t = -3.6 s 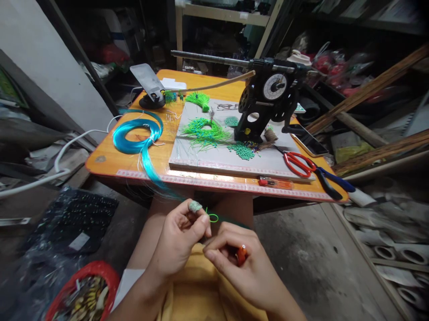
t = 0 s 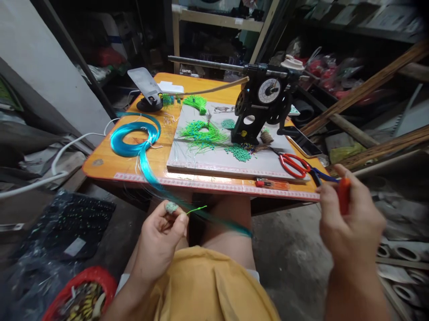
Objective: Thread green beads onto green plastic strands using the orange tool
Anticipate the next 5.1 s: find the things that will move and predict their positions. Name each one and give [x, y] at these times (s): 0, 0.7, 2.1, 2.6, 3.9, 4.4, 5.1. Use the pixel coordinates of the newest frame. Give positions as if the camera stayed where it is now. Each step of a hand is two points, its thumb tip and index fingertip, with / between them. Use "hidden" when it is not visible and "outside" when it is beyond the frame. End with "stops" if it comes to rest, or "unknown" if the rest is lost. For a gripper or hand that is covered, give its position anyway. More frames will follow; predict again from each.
orange-handled needle tool: hidden [357, 196] [247, 245] [251, 247] [300, 161] [248, 248] [241, 251]
green plastic strand with bead: [196, 210] [207, 213] [215, 217] [216, 217] [209, 209] [210, 217] [211, 223]
pliers with blue and black handles: [320, 177] [343, 188] [237, 234] [237, 234] hidden [324, 181] [324, 181]
red-handled scissors: [290, 163] [290, 163] [290, 163] [290, 163] [289, 162] [242, 254] [237, 255]
left hand: [184, 211]/[178, 226] [198, 214]/[190, 228] [209, 224]/[211, 246] [206, 230]/[217, 248] [205, 211]/[204, 240] [205, 221]/[207, 249] [208, 226]/[209, 252]

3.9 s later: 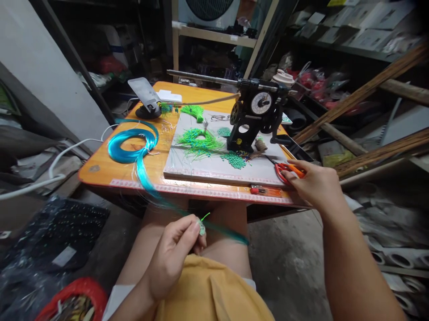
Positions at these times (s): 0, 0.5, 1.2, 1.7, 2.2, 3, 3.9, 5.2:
orange-handled needle tool: [294, 169] [243, 257] [236, 260] [284, 162] [271, 202] [226, 250] [225, 253] [239, 258]
green plastic strand with bead: [204, 217] [206, 225] [206, 231] [208, 223] [205, 217] [212, 236] [213, 236] hidden
red-handled scissors: [283, 170] [236, 263] [231, 264] [280, 166] [284, 164] stops
translucent orange lighter: [266, 191] [266, 191] [266, 191] [266, 191] [266, 191] [231, 236] [226, 239] [265, 191]
left hand: [200, 219]/[199, 249] [200, 229]/[202, 258] [203, 234]/[204, 261] [203, 230]/[206, 256] [202, 222]/[204, 249] [214, 239]/[207, 267] [214, 239]/[205, 268] [219, 245]/[211, 273]
right hand: [285, 171]/[288, 165] [219, 274]/[213, 246] [207, 274]/[207, 273] [282, 166]/[281, 151] [260, 201]/[262, 190] [224, 217]/[212, 248] [220, 219]/[211, 251] [232, 253]/[220, 249]

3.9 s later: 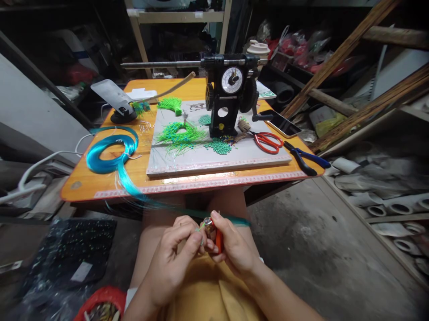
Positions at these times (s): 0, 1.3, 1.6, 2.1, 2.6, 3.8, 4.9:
orange-handled needle tool: [219, 241] [230, 243] [240, 231] [235, 237] [237, 234] [234, 238] [219, 83]
translucent orange lighter: [210, 228] [249, 172] stops
left hand: [202, 231]/[198, 260] [209, 235]/[206, 263] [201, 229]/[202, 221] [203, 230]/[204, 235] [205, 231]/[207, 236] [199, 229]/[201, 235] [154, 205]/[157, 205]
right hand: [208, 210]/[205, 242] [225, 239]/[210, 238] [220, 231]/[219, 234] [218, 233]/[212, 234] [213, 233]/[211, 238] [213, 232]/[205, 231] [196, 86]/[204, 95]

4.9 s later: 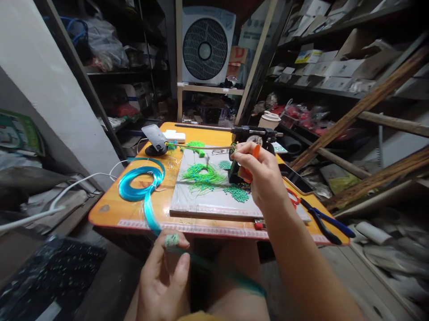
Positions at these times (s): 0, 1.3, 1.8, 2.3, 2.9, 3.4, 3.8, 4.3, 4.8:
orange-handled needle tool: [254, 156] [244, 307] [331, 302] [248, 311] [220, 184] [252, 243] [259, 314] [273, 286] [272, 288]
green plastic strand with bead: hidden hidden hidden hidden hidden hidden [226, 264] [248, 274] [268, 281]
left hand: [184, 249]/[185, 249] [189, 276]/[184, 288] [170, 276]/[163, 289] [222, 307]/[228, 297] [200, 276]/[202, 278] [196, 246]/[198, 249] [216, 263]/[212, 270] [223, 275]/[219, 281] [225, 288]/[233, 290]
right hand: [236, 154]/[241, 160] [222, 287]/[215, 287] [298, 288]/[304, 302] [228, 301]/outside [215, 189]/[214, 191] [252, 215]/[239, 212] [246, 269]/[233, 265] [242, 271]/[236, 274] [242, 280]/[237, 274]

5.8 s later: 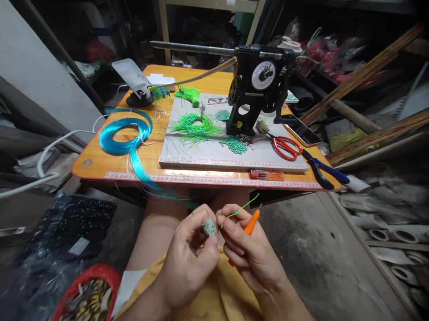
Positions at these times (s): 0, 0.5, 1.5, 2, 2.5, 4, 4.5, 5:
orange-handled needle tool: [251, 225] [251, 226] [255, 231] [255, 229] [255, 230] [259, 230] [251, 247] [293, 206]
green plastic strand with bead: [237, 212] [235, 212] [239, 211] [239, 211] [239, 211] [246, 211] [226, 249] [211, 211]
left hand: [222, 230]/[213, 247] [220, 231]/[212, 246] [224, 239]/[210, 248] [222, 239]/[212, 249] [221, 239]/[212, 247] [214, 220]/[213, 234] [219, 235]/[229, 243] [202, 206]/[198, 209]
right hand: [224, 221]/[222, 216] [223, 221]/[222, 218] [223, 226]/[222, 224] [224, 225]/[223, 222] [224, 225]/[223, 222] [226, 224]/[223, 221] [221, 249]/[225, 287] [261, 194]/[256, 200]

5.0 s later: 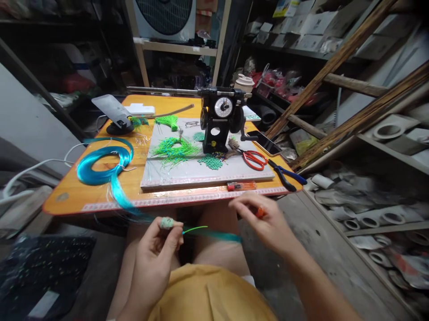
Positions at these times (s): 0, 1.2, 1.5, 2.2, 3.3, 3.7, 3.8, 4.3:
orange-handled needle tool: [260, 212] [219, 265] [228, 258] [232, 259] [230, 239] stops
green plastic strand with bead: [192, 229] [191, 242] [189, 243] [197, 231] [227, 226] [217, 225] stops
translucent orange lighter: [241, 186] [210, 247] [221, 240] [237, 189] stops
left hand: [183, 225]/[180, 229] [177, 241]/[176, 247] [174, 243]/[172, 248] [186, 233]/[186, 237] [209, 234]/[205, 249] [211, 236]/[203, 251] stops
right hand: [234, 205]/[233, 211] [212, 225]/[206, 263] [227, 219]/[209, 241] [223, 231]/[209, 218] [211, 229]/[212, 225] [209, 230]/[208, 226] stops

